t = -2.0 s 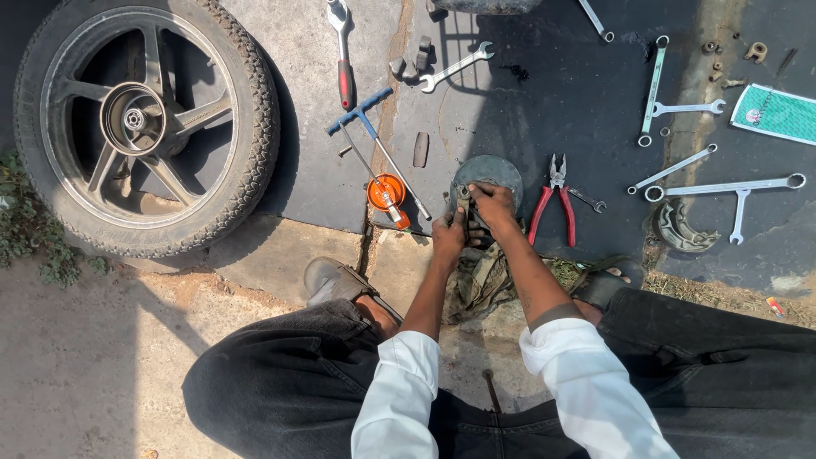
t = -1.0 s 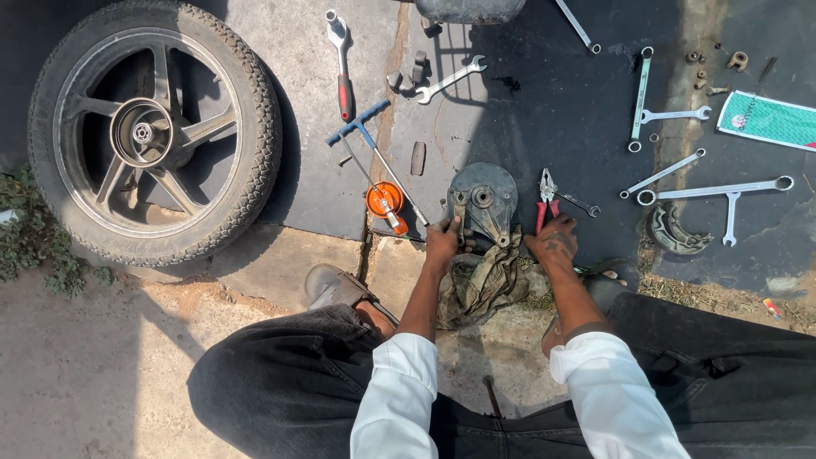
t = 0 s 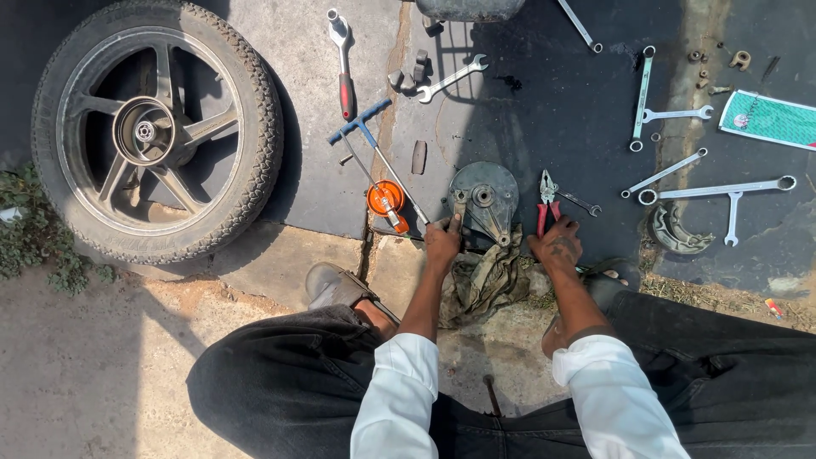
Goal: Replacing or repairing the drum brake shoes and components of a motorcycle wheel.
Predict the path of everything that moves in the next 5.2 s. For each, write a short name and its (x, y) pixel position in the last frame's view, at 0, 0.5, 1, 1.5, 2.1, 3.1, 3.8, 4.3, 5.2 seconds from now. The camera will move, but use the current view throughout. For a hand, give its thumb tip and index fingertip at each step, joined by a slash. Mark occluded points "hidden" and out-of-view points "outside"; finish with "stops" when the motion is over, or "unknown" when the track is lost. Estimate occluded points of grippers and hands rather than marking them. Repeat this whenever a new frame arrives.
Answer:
red-handled pliers: (548, 203) (542, 214) (475, 196) (471, 205) (476, 200) stops
left hand: (459, 213)/(464, 228) (459, 214)/(458, 221) (461, 214)/(450, 220) (458, 215)/(451, 222) (458, 211)/(451, 219) (455, 211)/(439, 224) (455, 217)/(436, 230) (459, 222)/(441, 233) (461, 225)/(445, 233)
right hand: (528, 238)/(566, 219) (543, 219)/(533, 221) (484, 215)/(490, 192) (486, 227)/(482, 191) (485, 225)/(488, 197) (487, 222)/(494, 206) (499, 223)/(502, 213) (497, 226)/(500, 214) (496, 220)/(501, 206)

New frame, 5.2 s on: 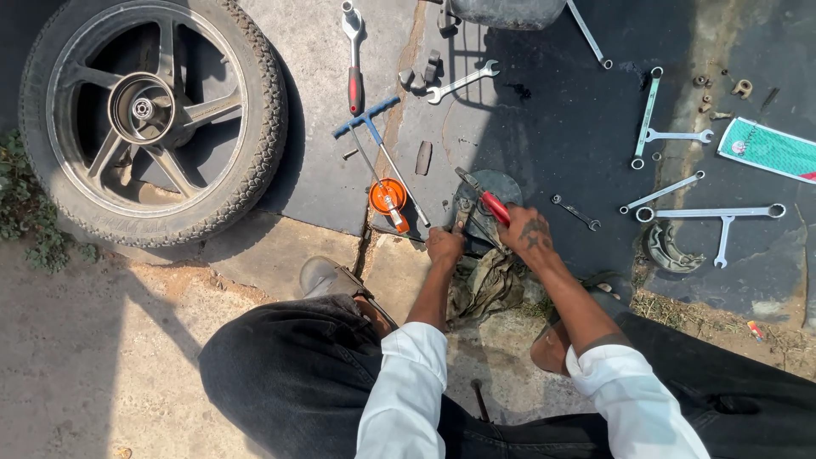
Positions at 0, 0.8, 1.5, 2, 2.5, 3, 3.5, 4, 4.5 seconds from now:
red-handled pliers: (488, 199) (568, 210) (578, 224) (560, 235) stops
metal brake lever arm: (462, 218) (462, 207) (470, 211) (475, 211) (470, 210) (476, 238) stops
small bolt: (349, 154) (349, 154) (349, 154) (349, 154) (349, 154) (349, 154) (345, 168) (291, 156) (437, 215)
left hand: (462, 225)/(444, 232) (453, 215)/(451, 226) (475, 210)/(461, 197) (477, 216)/(463, 201) (475, 208)/(469, 211) (396, 156)/(386, 149) (334, 180)/(326, 154) (298, 164)/(289, 162) (443, 226)/(438, 206)
right hand: (501, 222)/(506, 208) (556, 235)/(572, 230) (545, 211)/(550, 207) (564, 195)/(570, 190) (522, 226)/(518, 221) (495, 193)/(498, 188) (386, 187)/(386, 181) (405, 184)/(400, 178) (490, 210)/(489, 203)

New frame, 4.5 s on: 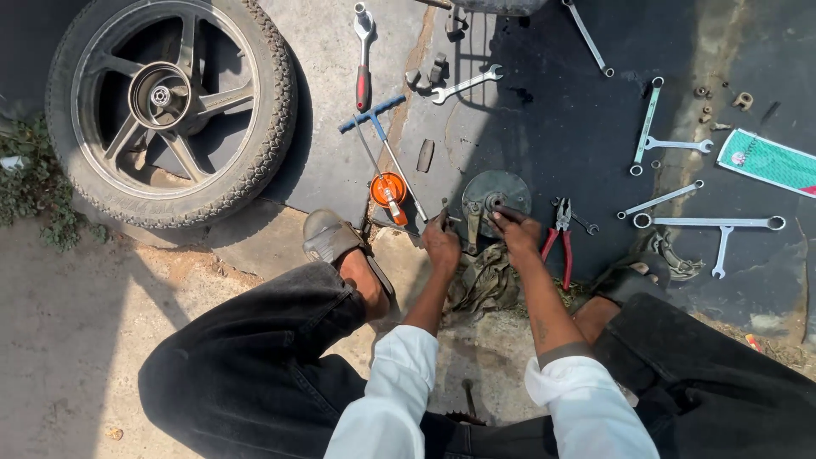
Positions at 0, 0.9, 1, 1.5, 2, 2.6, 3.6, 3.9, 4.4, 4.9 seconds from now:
small bolt: (444, 214) (456, 209) (458, 210) (464, 211) (466, 222) hidden hidden hidden hidden hidden
left hand: (448, 225)/(445, 205) (455, 208)/(454, 201) (457, 207)/(456, 203) (460, 223)/(466, 207) (460, 222)/(460, 219) (469, 226)/(471, 227) (466, 217)/(464, 227) (454, 231)/(455, 227) (462, 233)/(464, 227) (465, 229)/(469, 223)
right hand: (496, 214)/(495, 207) (489, 222)/(492, 217) (489, 222)/(491, 216) (491, 219)/(493, 212) (487, 226)/(485, 219) (485, 229)/(485, 221) (441, 226)/(439, 210) (388, 423)/(378, 397) (487, 210)/(480, 192) (486, 232)/(489, 221)

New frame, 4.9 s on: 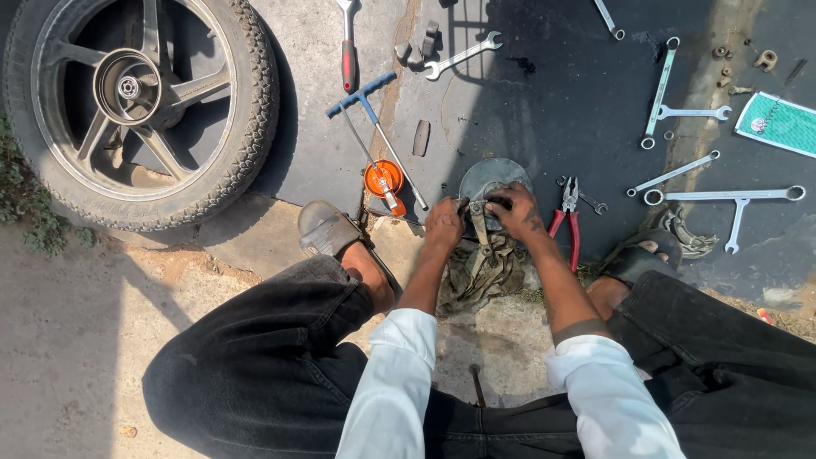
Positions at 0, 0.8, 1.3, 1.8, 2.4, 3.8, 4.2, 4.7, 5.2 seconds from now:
blue T-handle socket wrench: (388, 142) (388, 142) (388, 142) (388, 142) (388, 142) (388, 142) (388, 142) (388, 142) (370, 136)
orange oil can: (384, 179) (384, 179) (384, 179) (384, 179) (384, 179) (384, 179) (380, 178) (312, 154) (283, 176)
left hand: (464, 206)/(468, 199) (457, 210)/(463, 205) (458, 203)/(467, 194) (459, 198)/(461, 200) (458, 199)/(461, 200) (465, 204)/(456, 198) (398, 185)/(364, 207) (316, 159)/(329, 163) (314, 181)/(292, 202)
right hand: (486, 207)/(489, 195) (483, 202)/(485, 196) (486, 200)/(489, 190) (488, 202)/(488, 191) (484, 202)/(488, 192) (486, 195)/(489, 187) (485, 189)/(494, 191) (485, 193)/(498, 187) (405, 202)/(411, 186)

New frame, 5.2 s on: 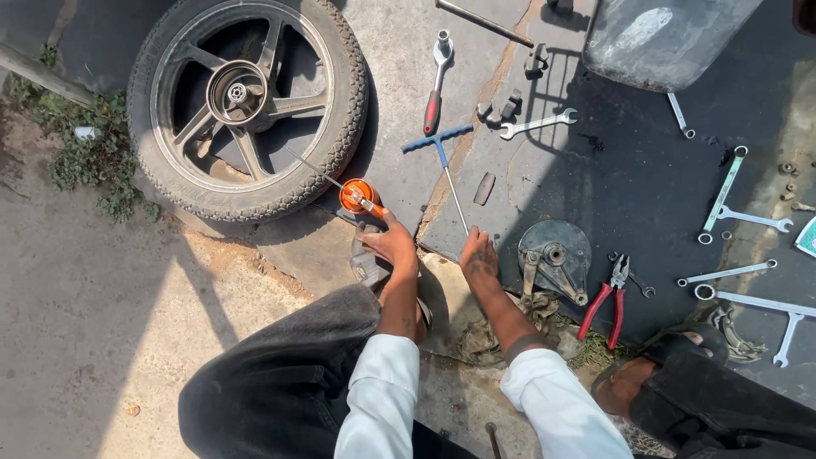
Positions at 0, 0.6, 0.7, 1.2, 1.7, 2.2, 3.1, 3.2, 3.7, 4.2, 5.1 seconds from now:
red-handled pliers: (612, 291) (612, 291) (612, 291) (612, 291) (612, 291) (612, 291) (612, 291) (612, 291) (612, 291) (628, 286) (667, 327)
blue T-handle socket wrench: (450, 180) (472, 211) (463, 215) (465, 243) (460, 248) (461, 250) (461, 252) (461, 252) (465, 245) (470, 253) (471, 252)
round brake backing plate: (555, 254) (553, 255) (553, 251) (557, 252) (563, 255) (564, 257) (566, 258) (566, 257) (573, 257) stops
metal brake lever arm: (529, 277) hidden hidden hidden (542, 268) (544, 268) (544, 271) (544, 272) (549, 273) (557, 284) (557, 284)
left hand: (387, 209)/(360, 223) (461, 190)/(423, 164) (450, 185)/(408, 166) (409, 207)/(403, 210) (401, 224)/(394, 230) (403, 226)/(399, 235) (402, 227)/(399, 235) (401, 224)/(394, 233) (405, 214)/(397, 214) (412, 228)/(393, 227) (422, 227)/(390, 225)
right hand: (463, 247)/(472, 233) (519, 266)/(512, 259) (513, 269)/(509, 258) (518, 281)/(543, 243) (529, 281)/(545, 251) (532, 281)/(547, 251) (530, 283)/(545, 251) (531, 283)/(546, 250) (532, 283)/(547, 251) (616, 291)/(648, 289) (638, 280)/(645, 281)

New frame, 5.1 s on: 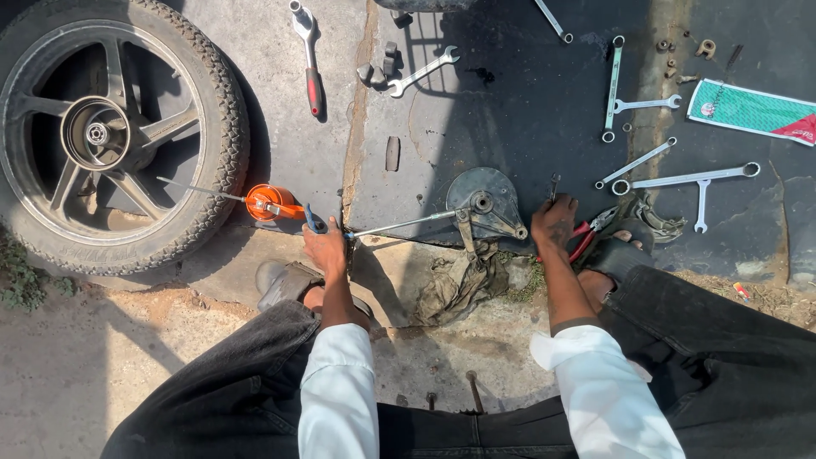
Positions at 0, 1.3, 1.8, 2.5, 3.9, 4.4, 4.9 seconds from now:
small dark spanner: (555, 189) (483, 210) stops
left hand: (332, 218)/(302, 226) (302, 211)/(320, 216) (316, 214)/(317, 228) (307, 213)/(317, 203) (310, 232)/(325, 223) (322, 202)/(331, 204) (304, 222)/(313, 226)
right hand: (546, 202)/(554, 201) (475, 221)/(474, 206) (478, 221)/(478, 204) (475, 216)/(473, 207) stops

